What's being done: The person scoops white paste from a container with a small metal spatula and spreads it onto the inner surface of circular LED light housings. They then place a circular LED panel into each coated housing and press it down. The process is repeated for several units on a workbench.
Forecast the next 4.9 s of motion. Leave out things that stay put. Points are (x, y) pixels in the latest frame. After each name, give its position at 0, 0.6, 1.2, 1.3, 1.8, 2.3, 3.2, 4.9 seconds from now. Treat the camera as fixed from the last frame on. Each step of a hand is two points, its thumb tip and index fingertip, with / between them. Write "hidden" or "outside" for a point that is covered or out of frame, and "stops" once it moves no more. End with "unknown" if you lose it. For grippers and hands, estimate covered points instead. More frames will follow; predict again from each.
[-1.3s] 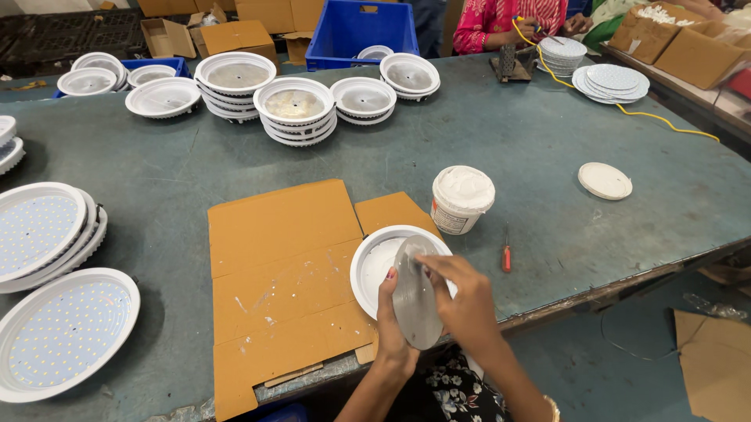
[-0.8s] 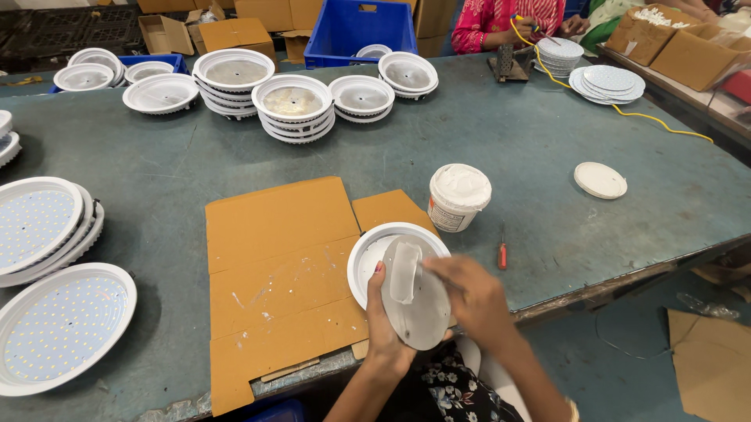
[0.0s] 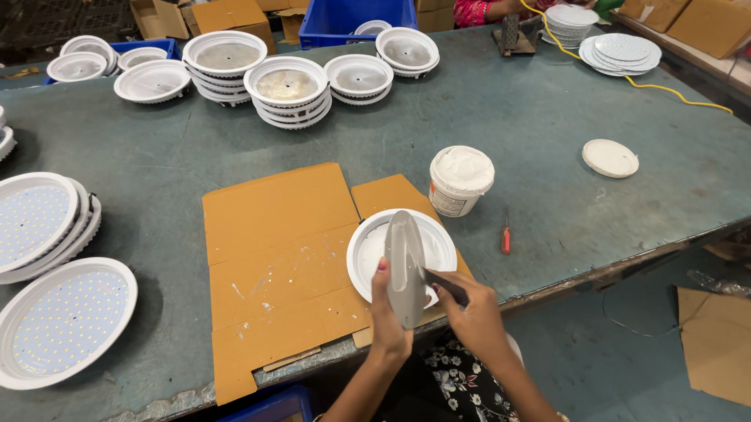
round LED panel with metal back: (405, 268) (411, 259) (400, 261) (400, 261) (391, 264) (397, 271) (384, 257) (386, 258)
small metal spatula: (446, 285) (444, 292) (425, 293) (424, 292) (406, 321) (414, 298) (433, 276) (505, 242)
white round light housing: (401, 258) (401, 258) (401, 258) (401, 258) (401, 258) (401, 258) (401, 258) (380, 260)
left hand: (378, 265)/(404, 249) (408, 270)/(409, 232) (384, 267)/(395, 239) (381, 265)/(394, 241) (351, 254)/(388, 240) (357, 255)/(392, 241) (354, 259)/(377, 239) (342, 271)/(333, 257)
right hand: (439, 286)/(431, 271) (437, 291)/(439, 292) (419, 293)/(417, 286) (417, 289)/(414, 277) (415, 317)/(390, 295) (420, 299)/(401, 278) (424, 280)/(419, 267) (503, 239)/(508, 234)

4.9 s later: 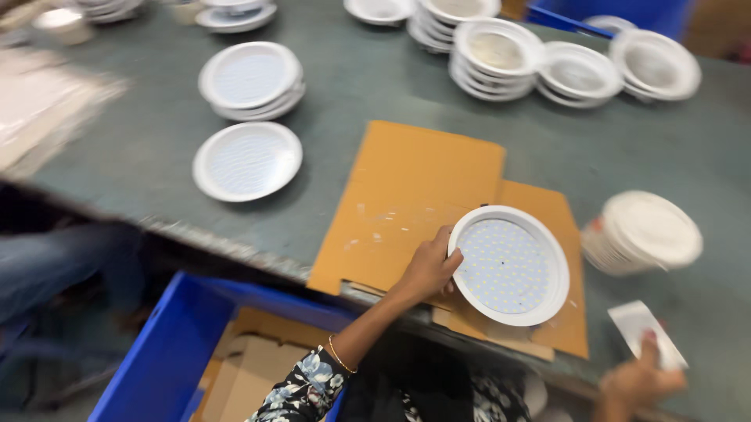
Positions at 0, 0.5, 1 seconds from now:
round LED panel with metal back: (503, 265) (247, 146) (227, 156)
white round light housing: (508, 265) (248, 144) (226, 155)
left hand: (455, 251)/(453, 234) (219, 170)/(209, 165) (210, 191)/(205, 192)

